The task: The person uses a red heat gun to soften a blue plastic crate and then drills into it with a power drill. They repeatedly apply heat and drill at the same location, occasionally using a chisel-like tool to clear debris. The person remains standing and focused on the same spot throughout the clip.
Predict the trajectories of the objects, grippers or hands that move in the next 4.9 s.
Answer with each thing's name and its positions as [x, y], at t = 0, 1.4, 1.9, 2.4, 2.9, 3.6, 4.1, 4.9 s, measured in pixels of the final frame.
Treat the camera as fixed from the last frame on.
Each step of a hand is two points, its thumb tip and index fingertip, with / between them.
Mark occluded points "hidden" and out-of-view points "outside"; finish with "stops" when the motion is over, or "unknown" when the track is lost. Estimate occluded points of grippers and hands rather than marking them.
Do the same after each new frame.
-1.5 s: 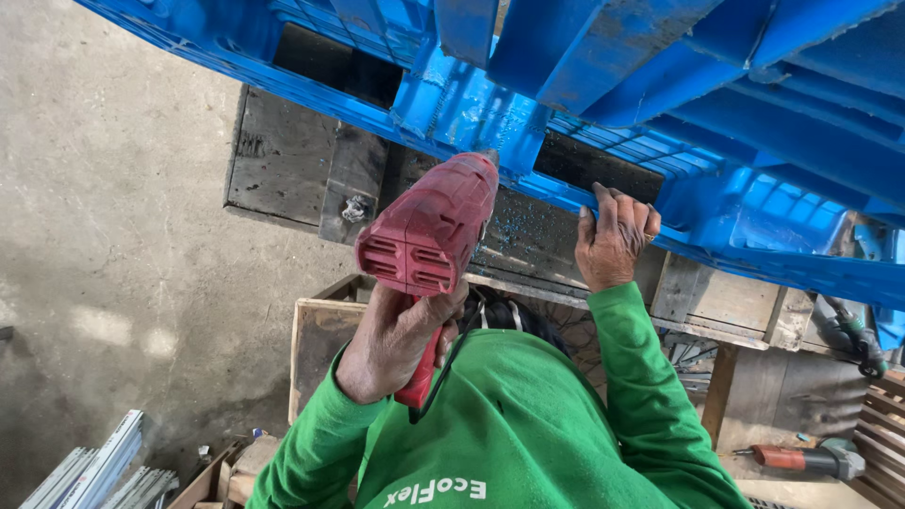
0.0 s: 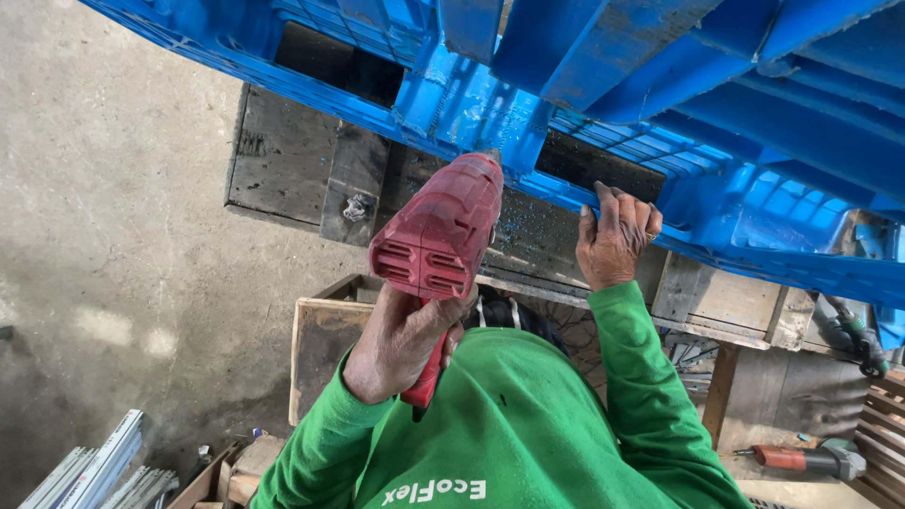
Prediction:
red heat gun: [438, 240] [438, 240] [439, 231] [440, 219] [437, 218] [440, 216] [445, 207] [476, 214]
left hand: [465, 293]/[467, 291] [463, 296]/[464, 289] [462, 287]/[462, 286] [464, 277]/[462, 271] [462, 276]/[462, 266] [463, 276]/[464, 264] [474, 259]/[474, 261] [489, 265]/[494, 230]
right hand: [583, 208]/[596, 184] [582, 207]/[597, 184] [583, 208]/[598, 184] [583, 210]/[597, 185] [583, 209]/[596, 186] [583, 209]/[596, 185] [582, 209]/[595, 184] [587, 225]/[597, 206]

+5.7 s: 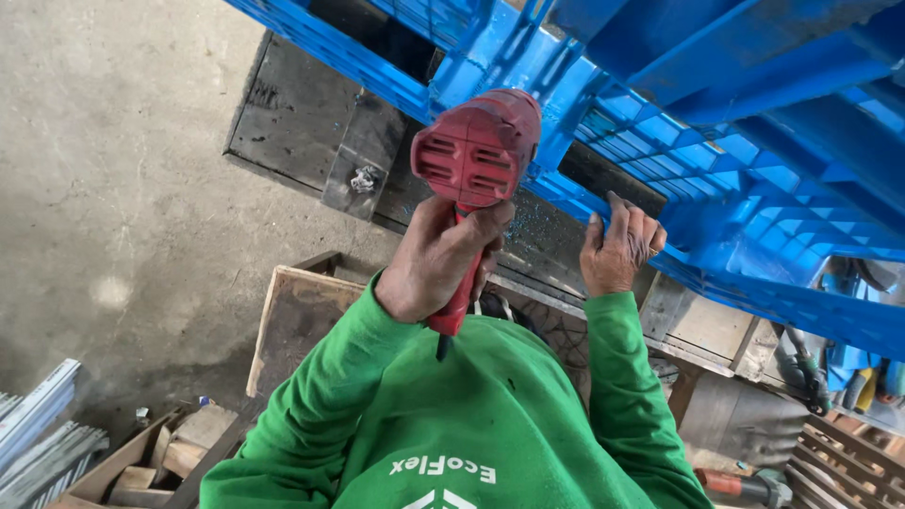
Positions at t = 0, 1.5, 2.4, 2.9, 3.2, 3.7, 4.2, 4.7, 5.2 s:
red heat gun: [474, 163] [441, 154] [534, 194] [461, 180] [485, 191] [489, 180] [494, 165] [508, 150] [530, 138]
left hand: [506, 210]/[497, 233] [437, 212]/[452, 230] [560, 238]/[561, 215] [488, 232]/[489, 250] [511, 247]/[504, 253] [515, 239]/[507, 244] [519, 221]/[509, 238] [528, 207]/[510, 231] [531, 201]/[510, 215]
right hand: [592, 217]/[611, 193] [569, 209]/[587, 187] [604, 224]/[624, 196] [609, 215]/[635, 186] [599, 212]/[624, 182] [595, 213]/[620, 185] [591, 215]/[616, 187] [602, 222]/[626, 194] [624, 237]/[642, 217]

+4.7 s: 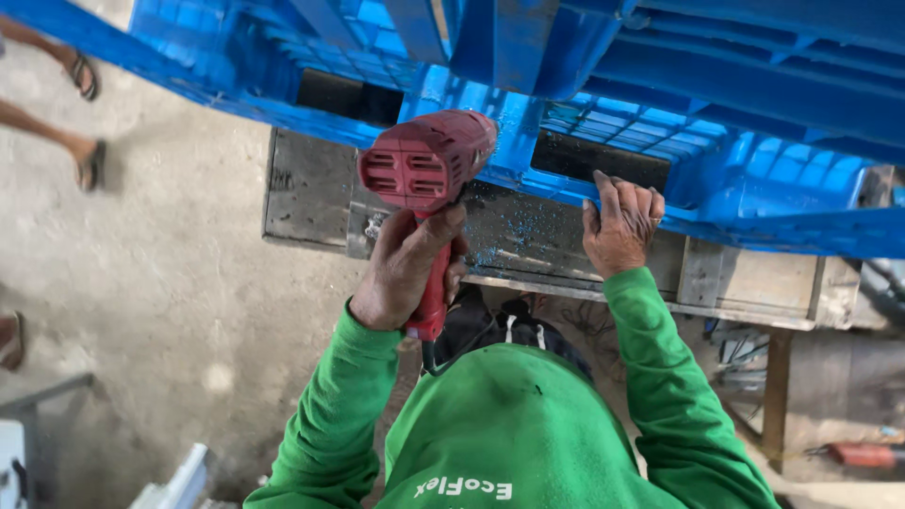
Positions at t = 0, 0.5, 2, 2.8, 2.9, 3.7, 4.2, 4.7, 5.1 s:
red heat gun: [426, 170] [434, 154] [445, 157] [459, 159] [458, 158] [466, 158] stops
left hand: [455, 214]/[456, 239] [447, 208]/[446, 224] [451, 212]/[448, 226] [459, 215]/[459, 219] [460, 214]/[460, 222] [469, 214]/[463, 224] [472, 213]/[461, 234] [471, 212]/[465, 223] [473, 212]/[463, 233]
right hand: [586, 204]/[598, 172] [615, 213]/[625, 189] [626, 216]/[630, 196] [627, 216]/[632, 197] [628, 215]/[633, 197] stops

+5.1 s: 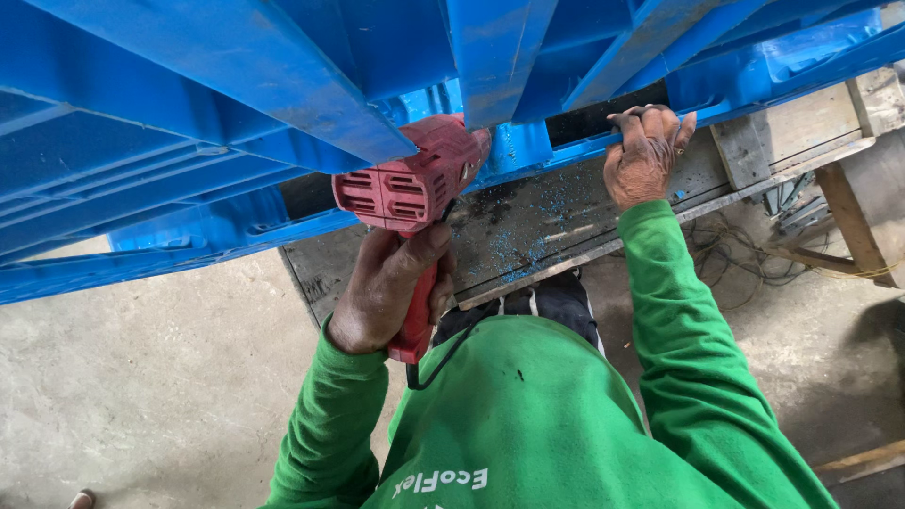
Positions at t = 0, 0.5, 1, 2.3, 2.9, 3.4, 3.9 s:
red heat gun: [410, 182] [420, 183] [425, 185] [436, 177] [436, 178] [440, 175] [420, 179]
left hand: [438, 232]/[442, 254] [449, 231]/[454, 244] [456, 230]/[461, 238] [479, 210]/[482, 230] [479, 208]/[487, 218] [486, 209]/[488, 218] [463, 212]/[467, 220]
right hand: [616, 140]/[611, 127] [616, 141]/[609, 120] [593, 150]/[592, 125] [563, 161]/[568, 125] [561, 167]/[565, 129] stops

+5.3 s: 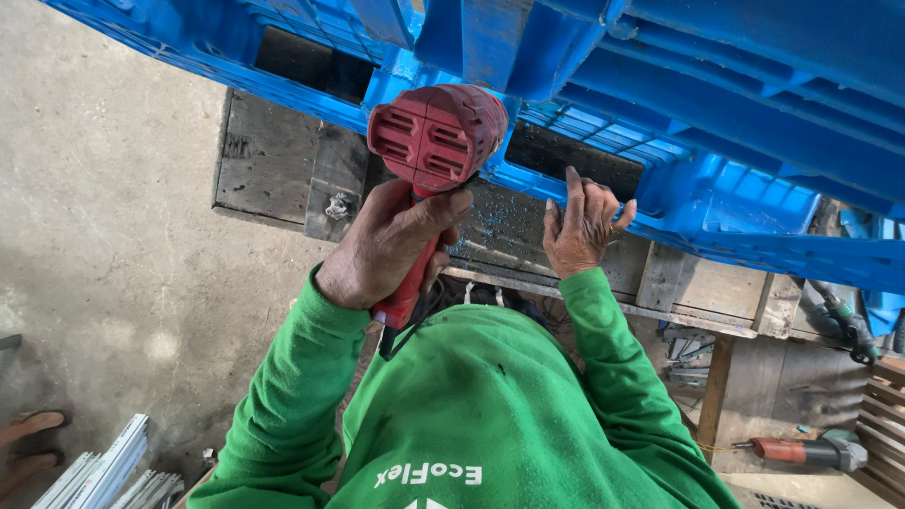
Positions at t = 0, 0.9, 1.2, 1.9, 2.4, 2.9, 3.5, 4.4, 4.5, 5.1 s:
red heat gun: [434, 144] [434, 142] [435, 144] [443, 165] [438, 185] [432, 185] [425, 194] [439, 211] stops
left hand: [459, 198]/[452, 216] [454, 198]/[447, 221] [447, 199]/[436, 227] [442, 224]/[435, 241] [434, 246]/[434, 242] [427, 248]/[427, 240] [422, 263]/[420, 257] [469, 253]/[470, 275] [470, 257]/[474, 279] [477, 268]/[489, 288]
right hand: [549, 203]/[571, 172] [553, 207]/[574, 174] [558, 212]/[582, 181] [574, 211]/[600, 186] [578, 208]/[606, 183] [576, 209]/[604, 183] [576, 208]/[604, 181] [554, 221]/[581, 176] stops

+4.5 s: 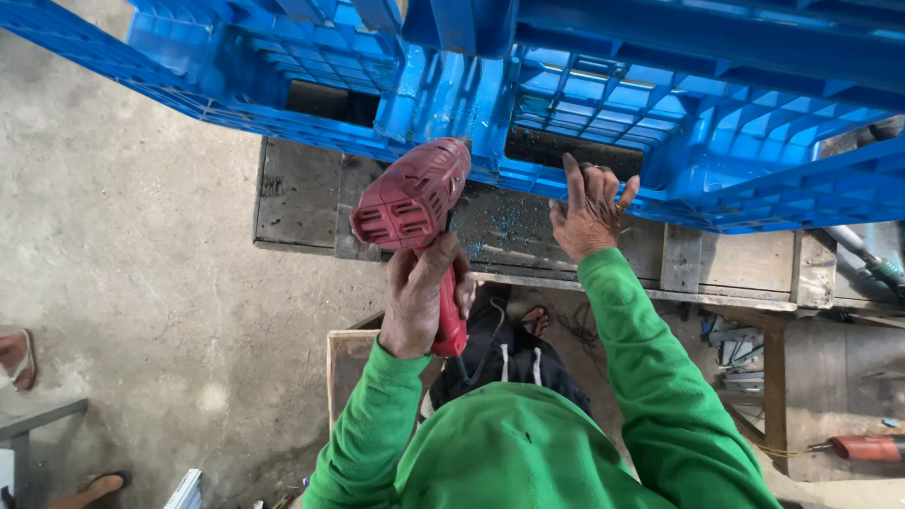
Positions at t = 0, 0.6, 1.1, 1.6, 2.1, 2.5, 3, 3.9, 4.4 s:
red heat gun: [414, 202] [417, 206] [477, 215] [608, 262] [621, 293] [530, 224] [428, 199] [419, 199] [419, 201]
green-handled soldering iron: [871, 262] [871, 262] [871, 262] outside outside [834, 355] [631, 195] [543, 123] [531, 117]
left hand: [447, 241]/[458, 264] [455, 251]/[474, 271] [496, 262]/[513, 232] [650, 323]/[628, 262] [674, 319]/[675, 316] [573, 268]/[574, 274] [466, 242]/[476, 257] [454, 241]/[458, 241] [456, 243]/[462, 246]
right hand: [551, 209]/[568, 159] [548, 210]/[562, 162] [582, 246]/[585, 216] outside outside [817, 384]/[821, 374] [681, 263]/[675, 212] [607, 161]/[592, 119] [594, 155]/[580, 116]

